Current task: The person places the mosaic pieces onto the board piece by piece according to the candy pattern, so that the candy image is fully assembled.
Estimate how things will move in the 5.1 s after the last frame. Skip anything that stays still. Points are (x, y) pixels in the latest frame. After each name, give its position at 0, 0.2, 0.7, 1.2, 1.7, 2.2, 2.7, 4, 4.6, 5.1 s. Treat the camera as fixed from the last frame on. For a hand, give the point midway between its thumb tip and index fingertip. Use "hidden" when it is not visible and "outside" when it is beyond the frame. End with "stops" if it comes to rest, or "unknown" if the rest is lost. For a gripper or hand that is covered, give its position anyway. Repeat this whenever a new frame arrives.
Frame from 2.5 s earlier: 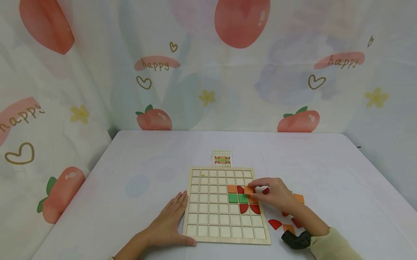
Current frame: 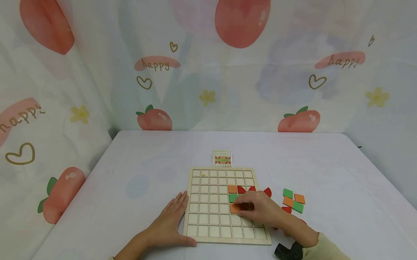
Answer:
orange square tile: (299, 199) (299, 199) (299, 199) (299, 199) (299, 199) (299, 199) (299, 198) (290, 192) (274, 189) (260, 187)
right hand: (242, 208) (243, 208) (260, 201) (279, 194) (294, 194) (304, 196) (305, 198) (296, 191) (281, 189) (268, 187)

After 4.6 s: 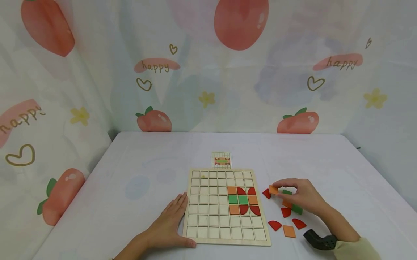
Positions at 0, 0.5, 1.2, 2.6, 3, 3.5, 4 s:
orange square tile: (274, 190) (259, 188) (243, 186) (223, 189) stops
right hand: (280, 190) (267, 187) (250, 186) (230, 189) (229, 190) (231, 189) (247, 188)

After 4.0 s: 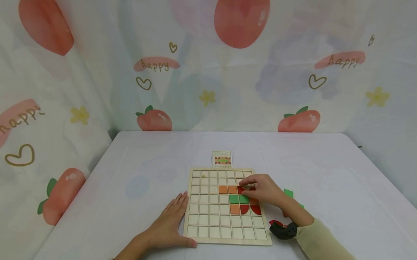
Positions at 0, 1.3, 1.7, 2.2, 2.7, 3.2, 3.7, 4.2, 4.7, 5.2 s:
green square tile: (289, 193) (289, 193) (288, 193) (288, 192) (289, 192) (281, 189) (268, 186) (254, 185) (243, 189) (236, 192)
right hand: (248, 188) (289, 190) (294, 191) (295, 191) (294, 191) (287, 187) (275, 186) (261, 186) (250, 189) (243, 192)

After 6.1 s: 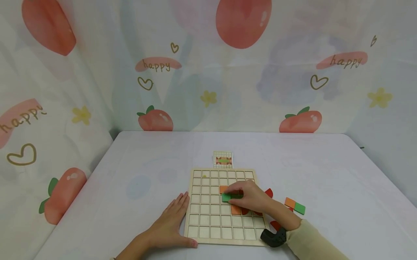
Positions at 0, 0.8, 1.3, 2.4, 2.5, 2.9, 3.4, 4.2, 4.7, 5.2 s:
right hand: (233, 197) (231, 198) (232, 197) (259, 196) (262, 196) (274, 196) (285, 196) (292, 200) stops

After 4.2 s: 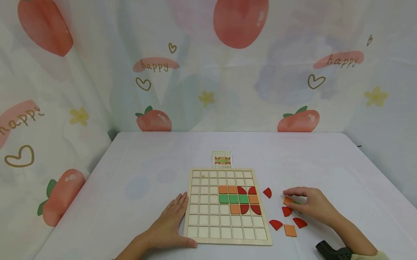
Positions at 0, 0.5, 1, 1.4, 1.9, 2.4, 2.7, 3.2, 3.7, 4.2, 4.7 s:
orange square tile: (288, 201) (288, 201) (288, 197) (287, 197) (285, 196) (271, 194) (263, 194) (249, 198) (238, 203) (228, 208) (226, 209)
right hand: (290, 199) (290, 199) (291, 196) (292, 196) (291, 196) (276, 194) (269, 194) (255, 198) (244, 202) (235, 208) (232, 209)

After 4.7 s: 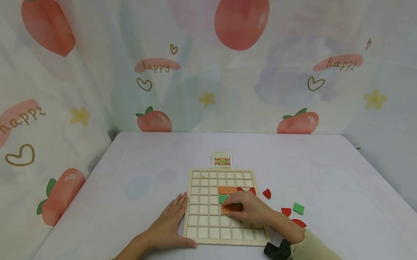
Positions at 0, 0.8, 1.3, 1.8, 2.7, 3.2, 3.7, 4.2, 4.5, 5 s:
red quarter-circle tile: (267, 194) (267, 194) (267, 194) (267, 194) (267, 193) (268, 192) (269, 190) (269, 189) (267, 187) (253, 184)
right hand: (232, 210) (230, 210) (236, 206) (258, 195) (273, 191) (274, 190) (273, 189) (274, 189) (271, 186) (258, 184)

